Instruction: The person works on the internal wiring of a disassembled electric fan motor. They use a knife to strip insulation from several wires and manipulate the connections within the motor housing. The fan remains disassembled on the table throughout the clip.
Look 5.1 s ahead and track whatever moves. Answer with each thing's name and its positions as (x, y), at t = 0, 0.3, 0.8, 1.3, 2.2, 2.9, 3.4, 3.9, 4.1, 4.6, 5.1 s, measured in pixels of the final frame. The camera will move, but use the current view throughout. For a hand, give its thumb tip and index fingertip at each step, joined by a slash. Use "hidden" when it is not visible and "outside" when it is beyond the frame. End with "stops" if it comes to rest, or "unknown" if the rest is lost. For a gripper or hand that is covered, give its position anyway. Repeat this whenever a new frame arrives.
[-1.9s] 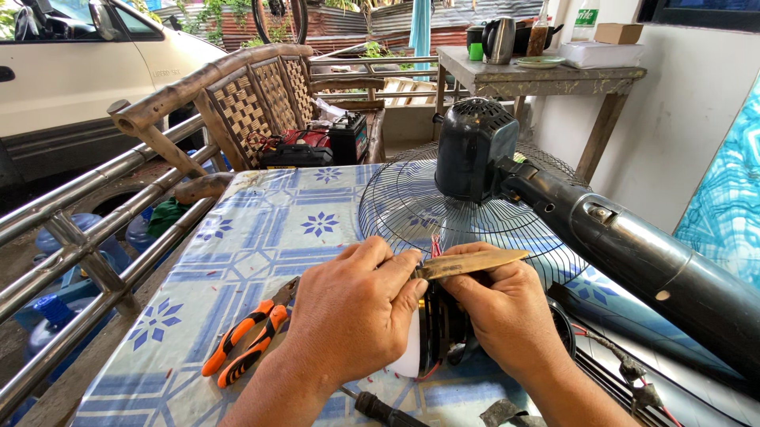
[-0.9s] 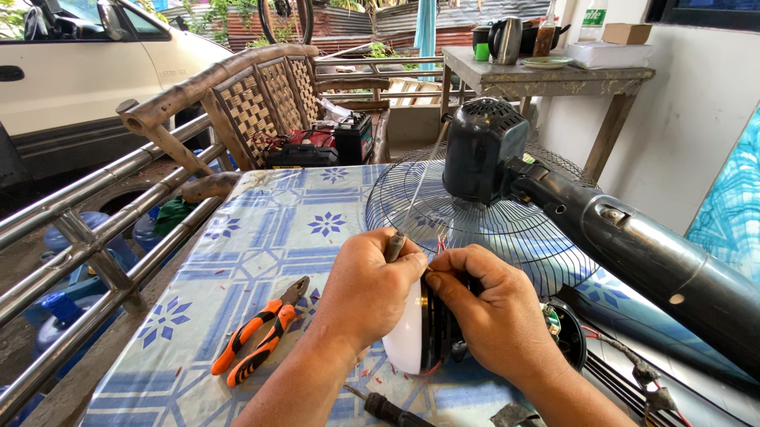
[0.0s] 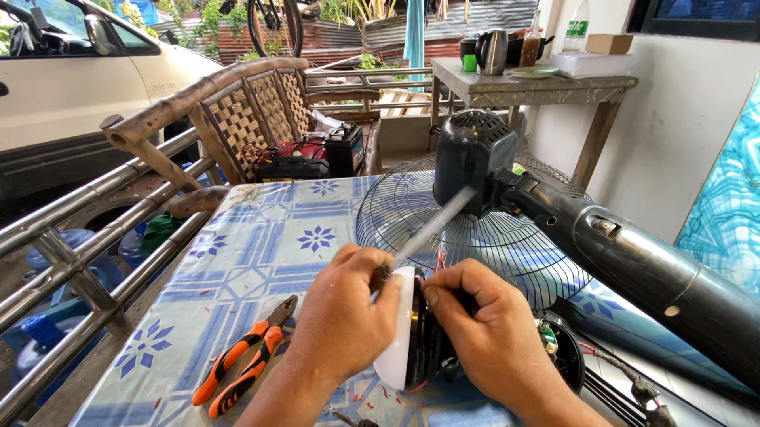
kitchen knife with wooden handle: (422, 237) (452, 246) (433, 238) (447, 229) (461, 277) (419, 250) (370, 225) (365, 293) (363, 318) (333, 343) (300, 370)
black fan motor assembly with white dome: (422, 332) (432, 343) (435, 340) (439, 337) (442, 343) (430, 328) (431, 332) (440, 332) (444, 335) (458, 335) (457, 323)
left hand: (396, 278)/(388, 265) (422, 287)/(416, 273) (414, 271)/(410, 278) (419, 269)/(415, 273) (425, 301)/(420, 270) (390, 273)/(387, 253) (354, 257)/(351, 249) (357, 304)/(342, 305) (357, 322)/(342, 319) (447, 390)/(421, 257) (431, 339)/(405, 256)
right hand: (434, 297)/(432, 293) (433, 289)/(427, 284) (439, 293)/(423, 290) (438, 289)/(423, 292) (445, 280)/(433, 278) (445, 283)/(435, 280) (446, 285)/(437, 281) (460, 293)/(455, 282) (466, 290)/(459, 284) (474, 289)/(469, 276) (494, 288)/(491, 273)

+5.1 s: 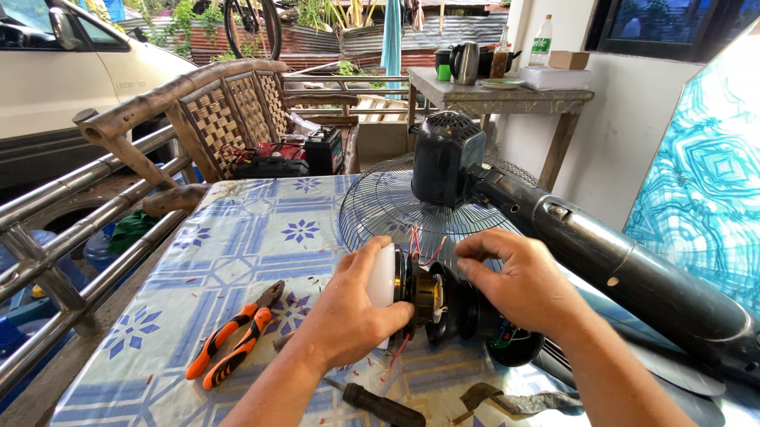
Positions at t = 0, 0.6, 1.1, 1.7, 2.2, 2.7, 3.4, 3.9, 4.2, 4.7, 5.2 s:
black fan motor assembly with white dome: (430, 297) (428, 296) (415, 300) (418, 302) (403, 284) (411, 275) (394, 280) (398, 281) (398, 279) (398, 277) (397, 272)
left hand: (406, 311)/(383, 238) (384, 293)/(366, 237) (366, 282)/(353, 238) (361, 274)/(349, 235) (388, 285)/(349, 233) (386, 279)/(356, 247) (385, 272)/(353, 253) (381, 271)/(351, 255) (381, 271)/(352, 258) (382, 271)/(352, 257) (392, 277)/(356, 240)
right hand: (463, 266)/(461, 253) (474, 325)/(470, 265) (461, 298)/(456, 271) (464, 354)/(450, 272) (431, 332)/(430, 268) (468, 295)/(479, 261) (431, 331)/(427, 305) (442, 319)/(427, 312) (437, 338)/(429, 332) (433, 335)/(429, 329) (431, 302)/(427, 294)

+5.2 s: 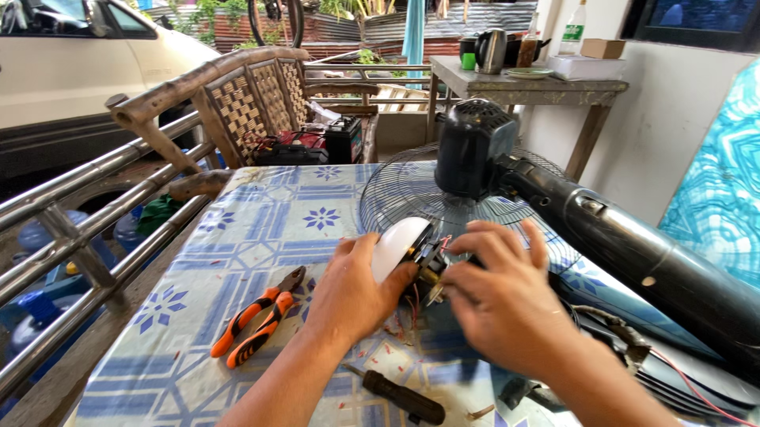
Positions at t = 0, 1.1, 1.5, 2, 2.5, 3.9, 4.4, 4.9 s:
red and black taped cable: (627, 336) (444, 266) (441, 252) (447, 258) (447, 267) (393, 277) (385, 280) (408, 271)
left hand: (413, 270)/(377, 232) (336, 220)/(350, 230) (335, 215)/(345, 226) (330, 216)/(336, 222) (363, 229)/(371, 240) (351, 214)/(380, 221) (332, 285)/(333, 276) (336, 320)/(327, 315)
right hand: (453, 297)/(449, 289) (467, 293)/(461, 285) (482, 270)/(466, 276) (509, 284)/(485, 272) (472, 271)/(463, 261) (422, 298)/(405, 280) (420, 309)/(409, 292) (433, 295)/(421, 282)

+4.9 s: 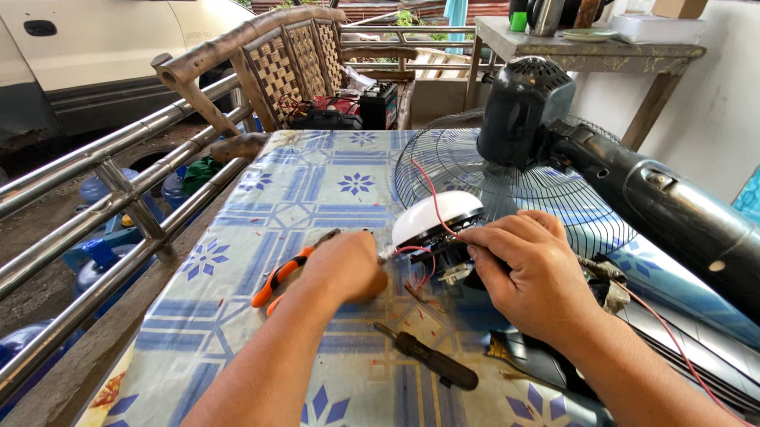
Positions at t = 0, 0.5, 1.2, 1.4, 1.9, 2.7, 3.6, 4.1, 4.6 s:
kitchen knife with wooden handle: (384, 256) (499, 175) (536, 222) (529, 220) (530, 224) (525, 225) (527, 234) (530, 231) (533, 228)
red and black taped cable: (449, 228) (481, 203) (475, 192) (476, 203) (477, 211) (481, 211) (493, 212) (498, 212) (504, 215)
left hand: (372, 273)/(362, 269) (462, 220)/(444, 225) (502, 253)/(481, 197) (493, 261)/(480, 196) (496, 266)/(500, 206) (497, 268)/(506, 216) (498, 275)/(509, 212) (497, 273)/(510, 211) (505, 274)/(519, 212)
right hand: (474, 252)/(463, 239) (495, 225)/(488, 215) (508, 244)/(491, 228) (505, 244)/(489, 229) (505, 245)/(490, 232) (505, 249)/(495, 237) (511, 255)/(500, 247) (510, 253)/(503, 245) (512, 257)/(503, 242)

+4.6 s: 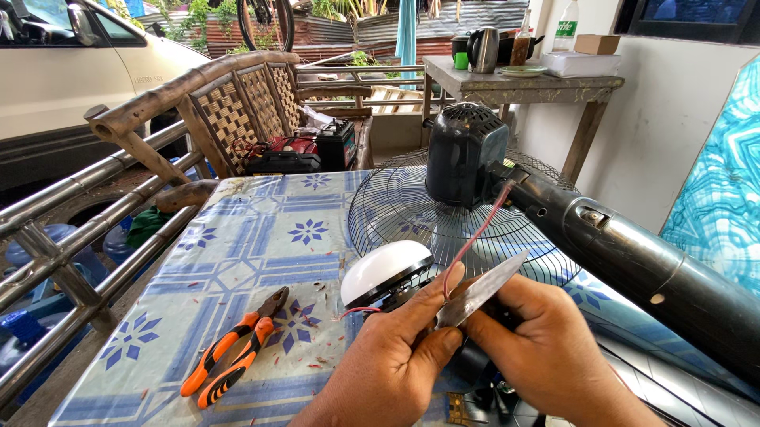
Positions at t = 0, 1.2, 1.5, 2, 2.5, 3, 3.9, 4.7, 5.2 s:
kitchen knife with wooden handle: (471, 297) (463, 281) (472, 279) (469, 279) (466, 271) (465, 280) (466, 281) (464, 276) (459, 279)
red and black taped cable: (449, 273) (423, 276) (435, 270) (445, 261) (436, 261) (444, 257) (445, 259) (445, 258) (453, 246)
left hand: (454, 340)/(461, 272) (452, 331)/(455, 272) (456, 322)/(458, 303) (454, 315)/(452, 345) (449, 308)/(452, 336) (450, 315)/(452, 346) (450, 315)/(448, 347) (447, 309)/(444, 347) (445, 307)/(443, 345)
right hand: (461, 317)/(451, 301) (465, 302)/(466, 285) (471, 297)/(473, 291) (470, 287)/(469, 285) (469, 286)/(471, 283) (475, 280)/(480, 280) (476, 283)/(474, 287) (475, 282)/(473, 284) (476, 273)/(472, 272)

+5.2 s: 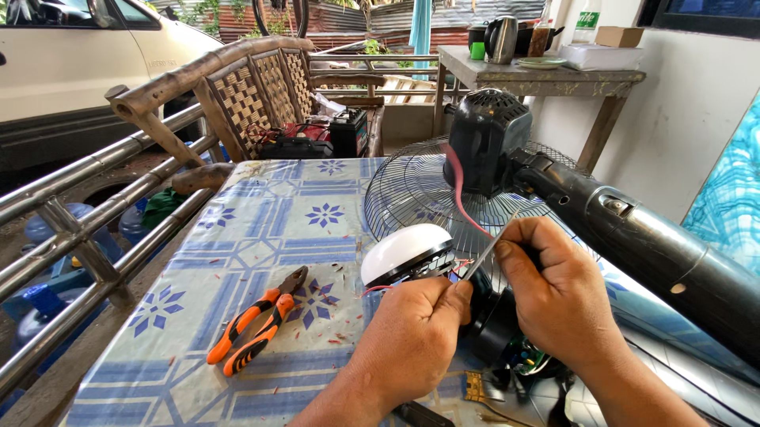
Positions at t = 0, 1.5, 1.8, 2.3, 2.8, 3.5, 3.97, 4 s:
kitchen knife with wooden handle: (482, 256) hidden (409, 247) (430, 206) (427, 209) (485, 227) stops
red and black taped cable: (475, 224) (457, 236) (448, 254) (453, 256) (448, 263) (445, 239) (441, 238) (437, 236)
left hand: (467, 283)/(463, 320) (450, 268)/(452, 309) (436, 258)/(436, 256) (435, 261)/(431, 259) (426, 262)/(424, 264) (469, 266)/(471, 280) (465, 273)/(448, 220) (464, 273)/(446, 217)
right hand: (498, 252)/(494, 251) (482, 263)/(482, 261) (467, 276)/(466, 271) (466, 268)/(466, 264) (469, 270)/(467, 266) (482, 256)/(466, 254) (473, 259)/(462, 251) (472, 260)/(462, 250)

